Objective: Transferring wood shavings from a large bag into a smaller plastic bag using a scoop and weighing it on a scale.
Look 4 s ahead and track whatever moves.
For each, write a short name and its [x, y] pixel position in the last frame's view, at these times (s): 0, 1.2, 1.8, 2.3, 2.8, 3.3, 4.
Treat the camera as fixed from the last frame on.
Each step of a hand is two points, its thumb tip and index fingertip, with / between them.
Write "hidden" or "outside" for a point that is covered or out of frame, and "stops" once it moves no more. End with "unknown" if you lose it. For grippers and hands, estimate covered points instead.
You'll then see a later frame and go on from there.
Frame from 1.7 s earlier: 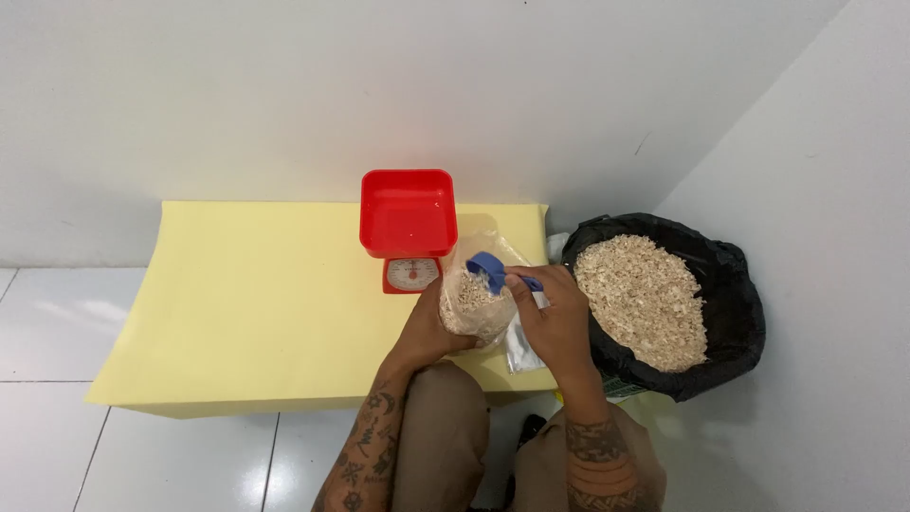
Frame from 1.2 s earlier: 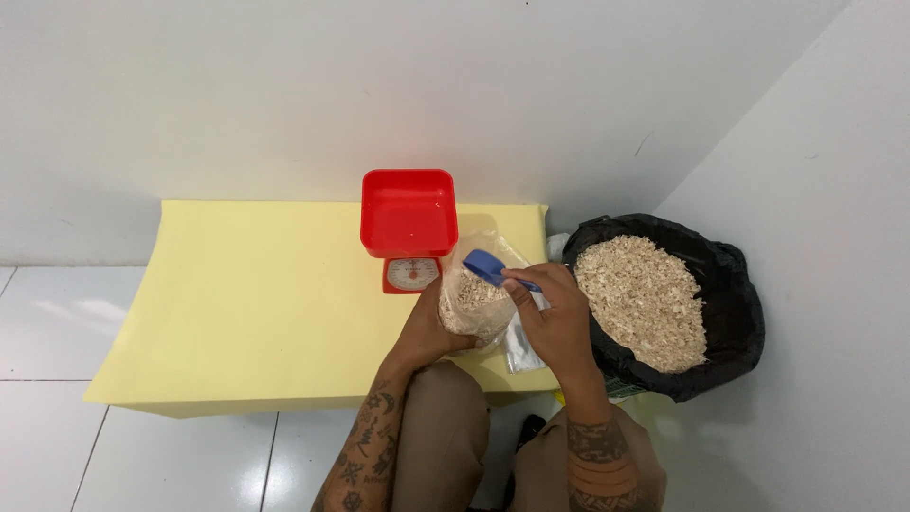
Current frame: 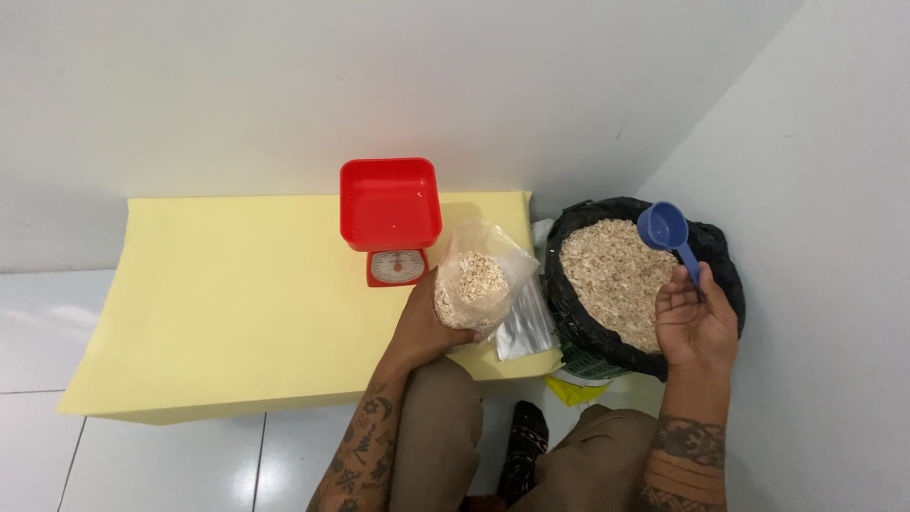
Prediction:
blue plastic scoop: [670, 233] [637, 266] [616, 300] [632, 270] [648, 260] [663, 258] [645, 238]
small clear plastic bag of wood shavings: [476, 283] [540, 265] [532, 271] [525, 282] [517, 275] [521, 277] [516, 287]
left hand: [475, 343]/[462, 278] [544, 323]/[519, 257] [539, 328]/[508, 263] [528, 338]/[500, 268] [522, 336]/[492, 265] [524, 338]/[497, 268] [514, 341]/[497, 278]
right hand: [711, 274]/[704, 264] [646, 288]/[638, 275] [620, 300]/[612, 318] [643, 285]/[655, 276] [650, 285]/[663, 273] [658, 283]/[681, 272] [656, 268]/[658, 251]

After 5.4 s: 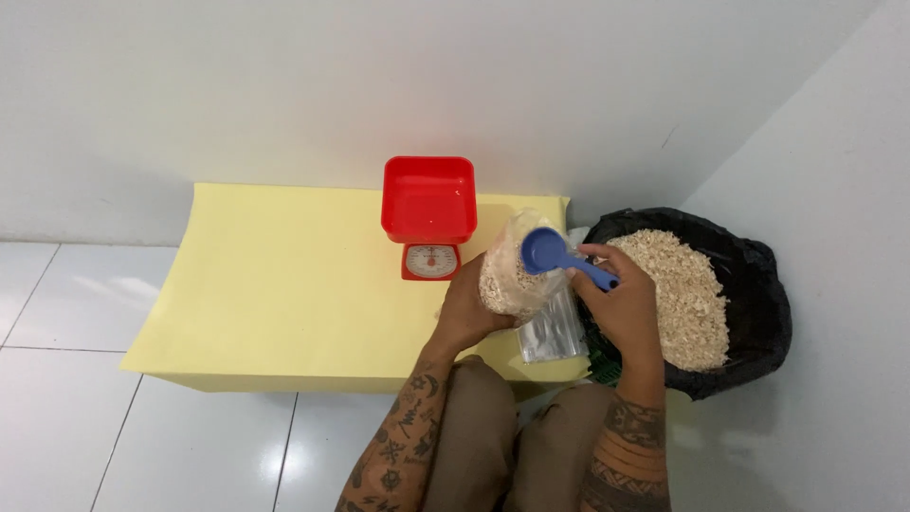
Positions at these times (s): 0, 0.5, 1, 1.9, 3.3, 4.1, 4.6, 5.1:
blue plastic scoop: [555, 256] [547, 269] [553, 259] [543, 267] [521, 275] stops
left hand: [524, 320]/[511, 271] [514, 336]/[508, 281] [528, 336]/[504, 265] [529, 329]/[502, 263] [521, 319]/[500, 267] [515, 320]/[498, 264] [522, 335]/[482, 242] [502, 266]/[482, 250]
right hand: [579, 270]/[580, 253] [565, 274]/[571, 270] [557, 237]/[561, 239] [543, 261]/[537, 266] [526, 271]/[521, 277] [517, 267]/[523, 277] [524, 264]/[527, 265] [517, 264]/[519, 275]

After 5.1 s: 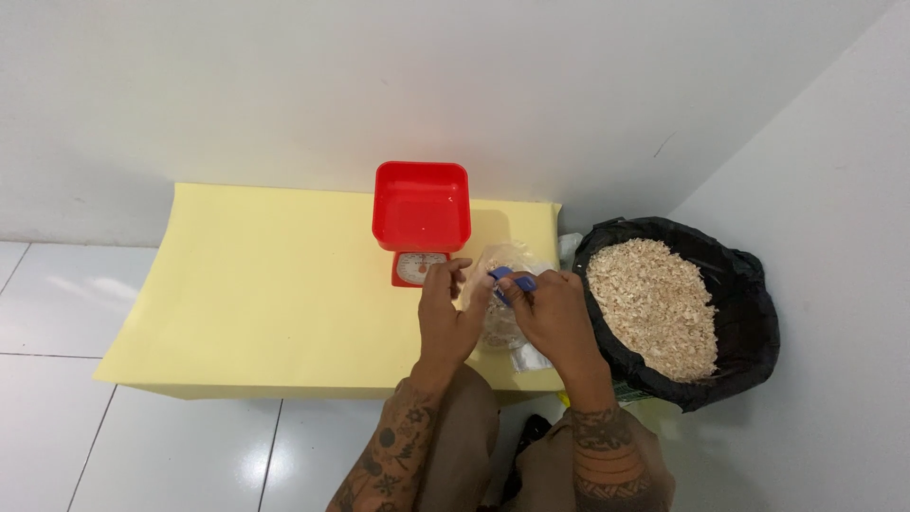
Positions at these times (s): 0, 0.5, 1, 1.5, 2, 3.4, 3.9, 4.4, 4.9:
blue plastic scoop: [510, 283] [516, 283] [522, 281] [522, 282] [526, 274] [520, 280] [519, 284] [513, 280] [510, 285]
left hand: [491, 281]/[471, 264] [469, 287]/[475, 270] [524, 320]/[513, 296] [514, 314]/[516, 310] [520, 309]/[517, 305] [520, 309]/[517, 307] [512, 301]/[495, 272] [511, 304]/[490, 261] [475, 274]/[472, 251]
right hand: [507, 279]/[508, 289] [521, 277]/[515, 282] [528, 274]/[524, 278] [529, 274]/[525, 278] [537, 266]/[530, 270] [523, 278]/[525, 279] [521, 284]/[525, 286] [519, 280]/[518, 278] [511, 282]/[511, 283]

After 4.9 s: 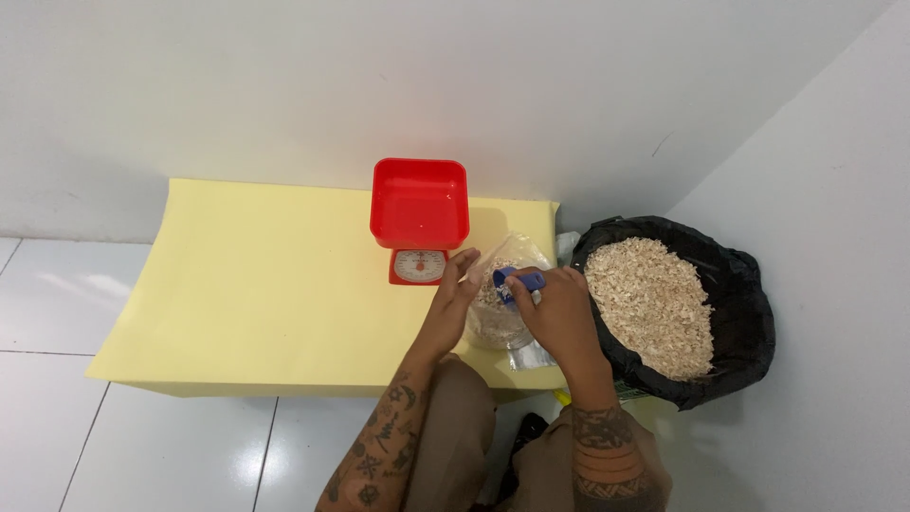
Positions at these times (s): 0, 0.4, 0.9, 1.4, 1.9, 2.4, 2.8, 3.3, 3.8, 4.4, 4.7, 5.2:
left hand: [477, 272]/[474, 249] [460, 261]/[477, 255] [461, 261]/[476, 258] [461, 262]/[480, 259] stops
right hand: [513, 281]/[512, 282] [518, 272]/[515, 271] [515, 274]/[512, 271] [518, 268]/[512, 261] [503, 286]/[505, 284] [502, 284]/[505, 282] [519, 266]/[515, 260] [508, 272]/[514, 264] [517, 266]/[517, 272] [505, 275]/[520, 261] [498, 287]/[508, 282] [507, 277]/[513, 279]

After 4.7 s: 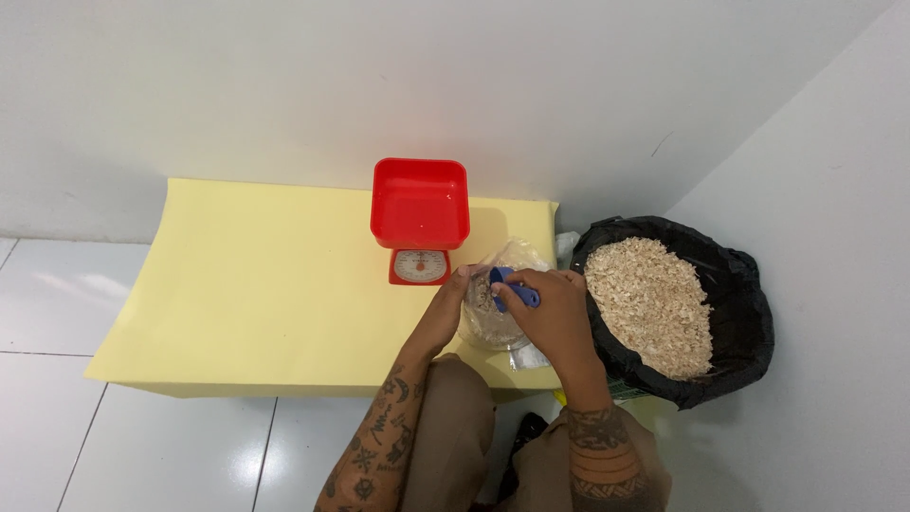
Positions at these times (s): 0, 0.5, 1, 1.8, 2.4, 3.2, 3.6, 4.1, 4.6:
blue plastic scoop: [508, 287] [518, 296] [509, 295] [508, 289] [511, 282] [508, 273] [554, 260] [693, 304] [662, 293]
small clear plastic bag of wood shavings: [496, 299] [496, 299] [497, 298] [497, 300] [496, 301] [495, 298] [505, 299] [513, 300] [515, 292]
left hand: [463, 268]/[484, 266] [466, 268]/[480, 267] [487, 355]/[481, 275] [496, 355]/[479, 272] [498, 349]/[483, 276] [493, 346]/[479, 279] [499, 352]/[481, 273] [503, 352]/[488, 272] [529, 355]/[488, 272]
right hand: [499, 288]/[509, 284] [508, 278]/[514, 281] [502, 278]/[516, 279] [510, 272]/[526, 260] [525, 264]/[528, 261] [521, 271]/[516, 268] [616, 250]/[600, 242] [763, 315]/[747, 307] [685, 298]/[686, 290]

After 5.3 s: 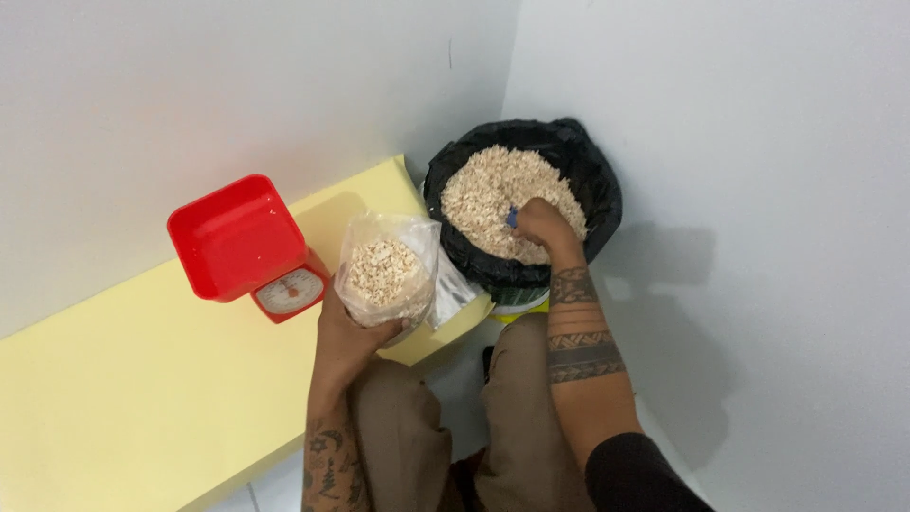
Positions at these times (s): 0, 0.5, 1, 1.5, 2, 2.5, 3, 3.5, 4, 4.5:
blue plastic scoop: [513, 218] [517, 206] [523, 183] [525, 178] [531, 174] [525, 175] [526, 169] [488, 157] [402, 230] [386, 262]
left hand: [412, 321]/[352, 265] [408, 328]/[349, 268] [409, 329]/[354, 269] [410, 330]/[355, 272] [408, 331]/[356, 273] [411, 330]/[356, 272] [407, 329]/[354, 270] [396, 331]/[361, 273] stops
right hand: [519, 222]/[520, 233] [537, 208]/[535, 204] [538, 195]/[553, 182] [538, 191]/[545, 182] [545, 192]/[564, 175] [537, 191]/[542, 184] [540, 191]/[547, 174] [510, 189]/[507, 166] [444, 241]/[422, 221] [411, 279]/[412, 261]

